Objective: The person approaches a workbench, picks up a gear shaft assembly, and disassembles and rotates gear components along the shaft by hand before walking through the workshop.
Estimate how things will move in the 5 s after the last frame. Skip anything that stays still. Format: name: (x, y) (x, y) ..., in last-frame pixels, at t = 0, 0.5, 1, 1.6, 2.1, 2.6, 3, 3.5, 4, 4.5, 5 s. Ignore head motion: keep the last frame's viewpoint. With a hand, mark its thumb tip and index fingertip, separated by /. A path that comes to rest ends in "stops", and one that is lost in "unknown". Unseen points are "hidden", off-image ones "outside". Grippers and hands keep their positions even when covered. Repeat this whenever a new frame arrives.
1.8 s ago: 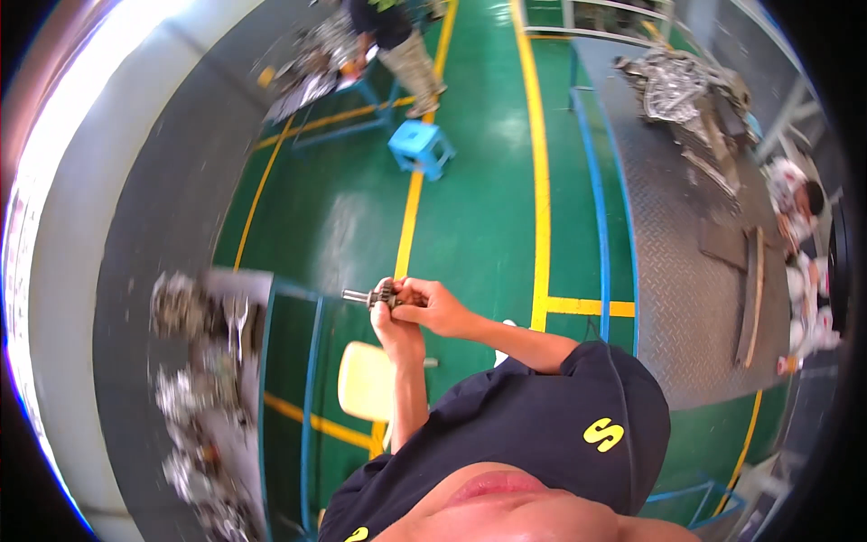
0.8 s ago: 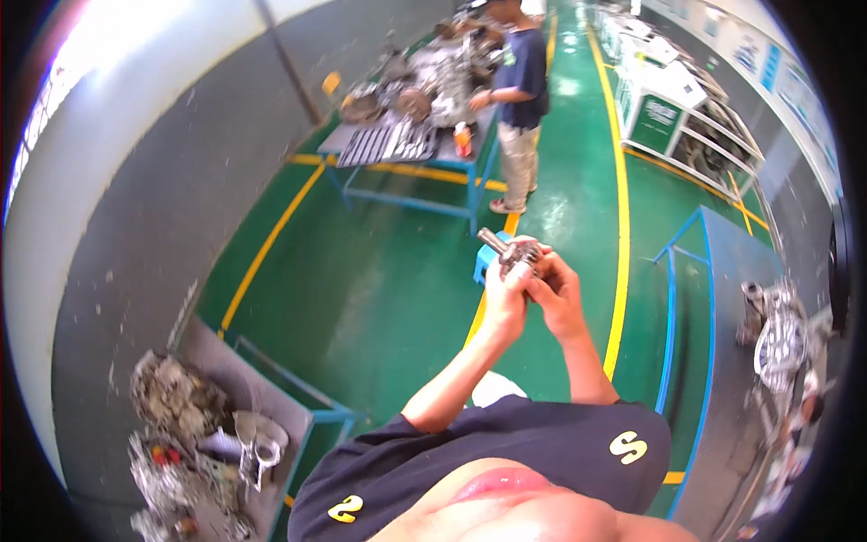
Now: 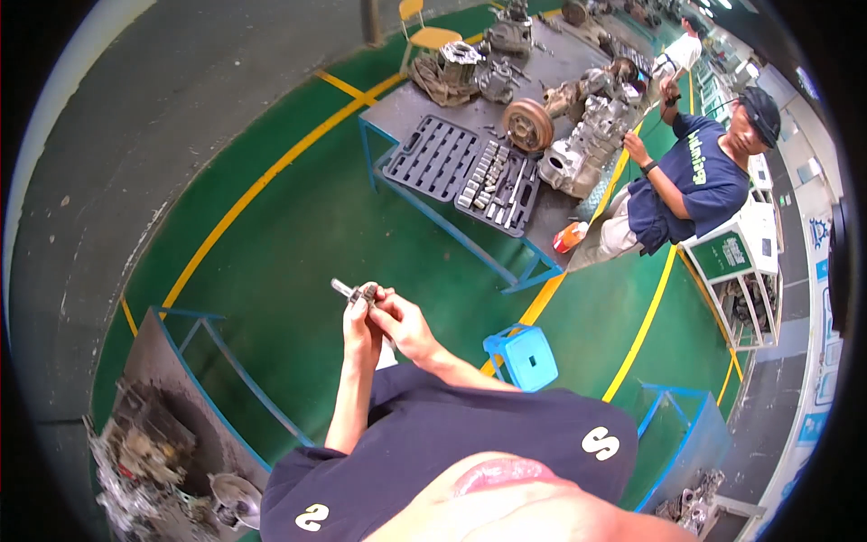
small metal gear shaft: (362, 295) (303, 104) (320, 45) (362, 14) (445, 17) (471, 29) (476, 30) (480, 52) (491, 64) hidden hidden
left hand: (359, 299)/(376, 288) (298, 98)/(311, 103) (319, 39)/(327, 49) (363, 7)/(367, 15) (445, 14)/(445, 22) (477, 29)/(471, 34) (479, 29)/(473, 33) (478, 52)/(474, 54) (487, 63)/(488, 61) (445, 61)/(443, 61) (363, 54)/(331, 77)
right hand: (373, 310)/(374, 312) (308, 110)/(306, 117) (319, 50)/(318, 54) (355, 18)/(355, 22) (437, 15)/(438, 20) (465, 25)/(462, 28) (469, 25)/(466, 28) (429, 48)/(426, 54) (376, 64)/(373, 66) (333, 94)/(333, 96) (268, 124)/(275, 127)

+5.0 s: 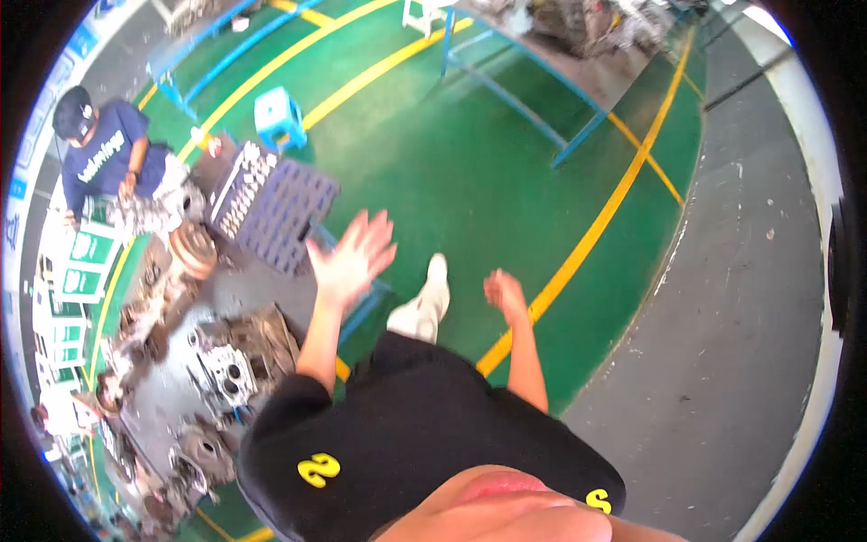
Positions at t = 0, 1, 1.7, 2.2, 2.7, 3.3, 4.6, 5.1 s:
left hand: (316, 240)/(374, 220) (383, 129)/(370, 136) outside (326, 13)/(326, 15) outside outside outside outside
right hand: (503, 273)/(495, 278) (522, 115)/(528, 119) (444, 24)/(447, 27) outside outside outside outside outside

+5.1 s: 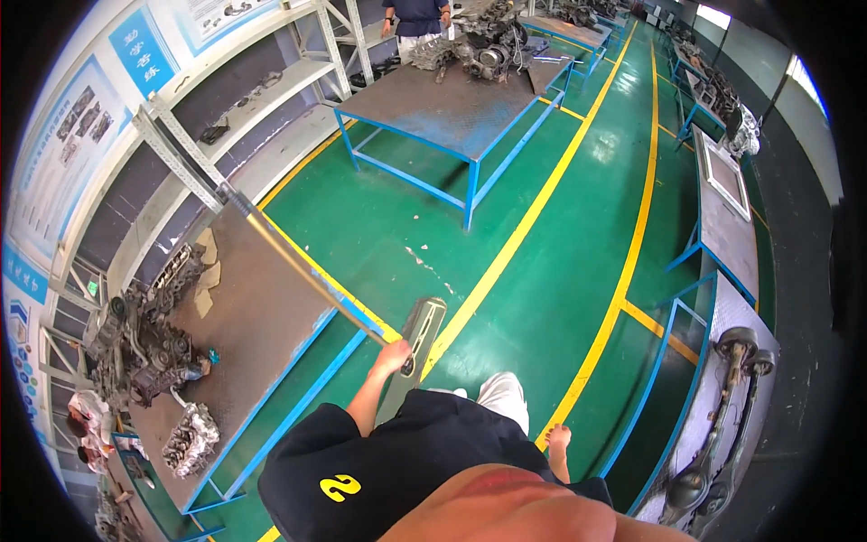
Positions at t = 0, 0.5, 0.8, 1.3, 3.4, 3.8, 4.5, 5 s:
left hand: (410, 350)/(406, 351) (472, 146)/(472, 148) (435, 110)/(460, 97) (358, 53)/(368, 44) (251, 19)/(251, 17) (260, 17)/(261, 15) (285, 30)/(282, 15) (285, 29)/(281, 15)
right hand: (558, 423)/(553, 425) (586, 321)/(586, 327) (578, 219)/(576, 224) (508, 190)/(509, 196) (422, 142)/(423, 147) (424, 138)/(425, 144) (419, 142)/(421, 147) (426, 146)/(428, 152)

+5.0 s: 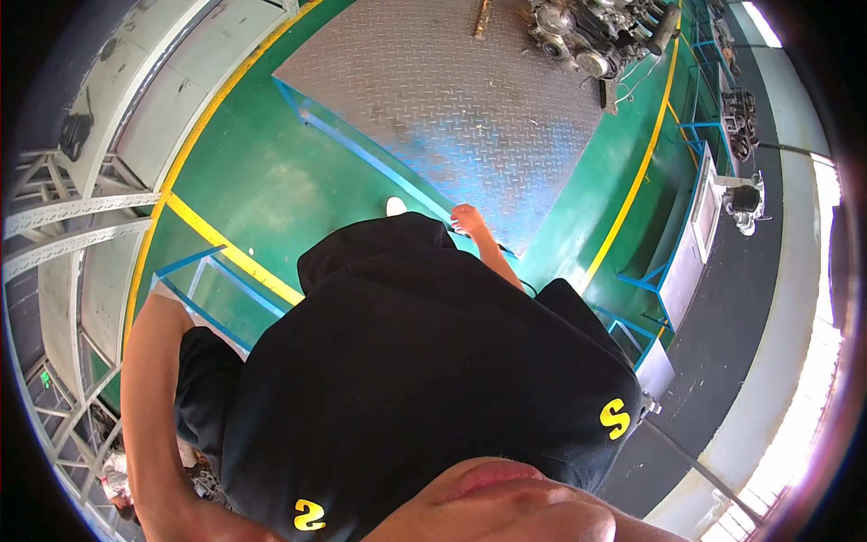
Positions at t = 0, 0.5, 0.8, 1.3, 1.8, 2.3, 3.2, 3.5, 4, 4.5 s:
left hand: outside outside outside (128, 417)/(88, 369) (128, 238)/(136, 157) (378, 180)/(374, 136) unknown
right hand: (452, 209)/(451, 212) (502, 142)/(497, 141) (516, 116)/(512, 113) (469, 174)/(466, 171) (450, 157)/(444, 157) (415, 57)/(409, 49) (460, 193)/(468, 191) stops

